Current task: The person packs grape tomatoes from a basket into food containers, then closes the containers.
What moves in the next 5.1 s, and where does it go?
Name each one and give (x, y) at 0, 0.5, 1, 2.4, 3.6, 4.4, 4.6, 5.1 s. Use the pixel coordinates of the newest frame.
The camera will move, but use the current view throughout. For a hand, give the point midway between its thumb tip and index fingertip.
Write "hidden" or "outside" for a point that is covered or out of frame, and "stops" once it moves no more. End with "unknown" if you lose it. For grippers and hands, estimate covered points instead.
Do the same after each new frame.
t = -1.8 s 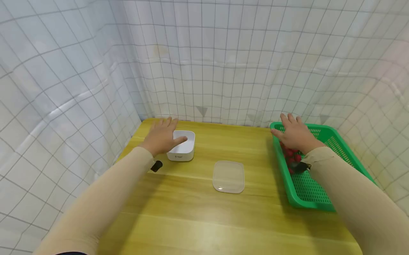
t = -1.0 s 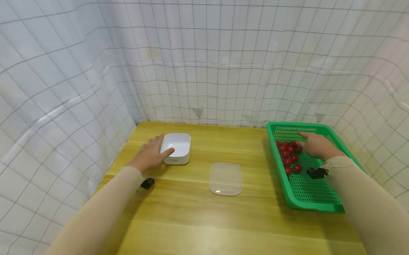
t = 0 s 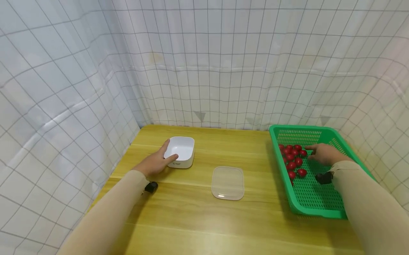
red grape tomato: (304, 154) (304, 154) (304, 155) (307, 149) (260, 123) (192, 139) (185, 143) hidden
right hand: (300, 154) (298, 154) (298, 157) (299, 151) (252, 125) (186, 142) (178, 145) (175, 143)

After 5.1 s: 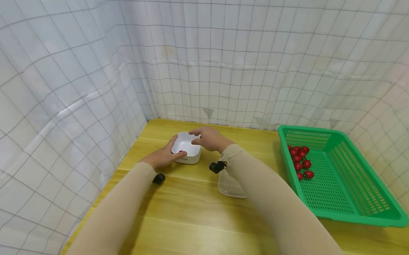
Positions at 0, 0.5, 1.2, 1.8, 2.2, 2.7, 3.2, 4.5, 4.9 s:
red grape tomato: (305, 150) (305, 150) (305, 150) (305, 150) (308, 151) (308, 151) (309, 151) (309, 151) (314, 143)
right hand: (183, 138) (226, 116) (299, 139) (301, 148) (300, 151) (300, 153) (300, 153) (301, 152) (306, 144)

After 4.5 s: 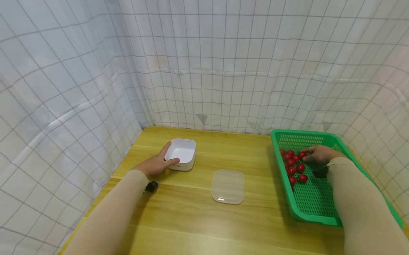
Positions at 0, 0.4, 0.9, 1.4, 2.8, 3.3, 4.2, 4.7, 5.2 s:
red grape tomato: (302, 154) (306, 147) (296, 128) (255, 122) (183, 143) (179, 145) (173, 155) stops
right hand: (295, 156) (300, 148) (288, 130) (247, 123) (175, 145) (172, 145) (198, 119) (259, 117) (292, 147)

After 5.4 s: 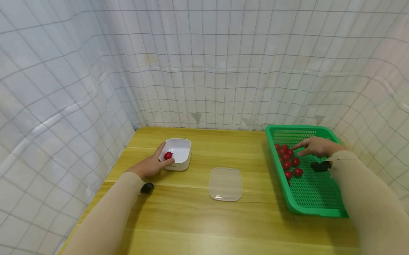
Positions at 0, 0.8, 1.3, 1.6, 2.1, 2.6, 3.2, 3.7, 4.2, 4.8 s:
red grape tomato: (295, 161) (295, 161) (294, 162) (295, 162) (295, 161) (296, 162) (298, 151) (282, 131) (249, 124) (200, 132)
right hand: (288, 152) (287, 160) (287, 161) (288, 162) (288, 162) (289, 163) (291, 153) (273, 134) (240, 127) (192, 135)

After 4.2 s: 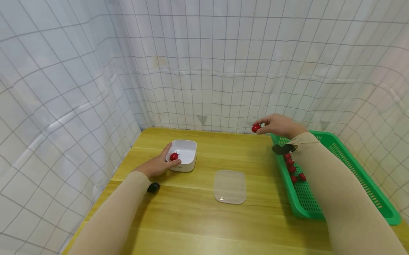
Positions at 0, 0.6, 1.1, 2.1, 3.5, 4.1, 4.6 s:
red grape tomato: (256, 127) (207, 134) (184, 146) (191, 158) stops
right hand: (247, 130) (199, 137) (176, 148) (174, 143) (289, 143) (292, 155) (292, 156)

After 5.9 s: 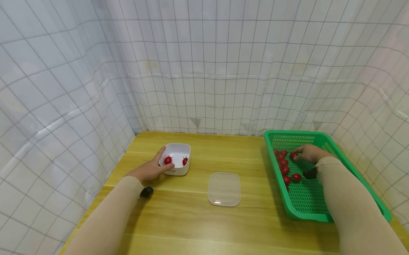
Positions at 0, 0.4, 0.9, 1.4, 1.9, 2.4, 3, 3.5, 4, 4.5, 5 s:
red grape tomato: (293, 156) (294, 155) (293, 155) (292, 149) (274, 127) (222, 128) (183, 140) (173, 146) (168, 156) (181, 154) (181, 154)
right hand: (285, 157) (286, 157) (286, 156) (285, 150) (265, 128) (215, 128) (175, 142) (165, 147) (161, 149) (170, 137) (227, 125)

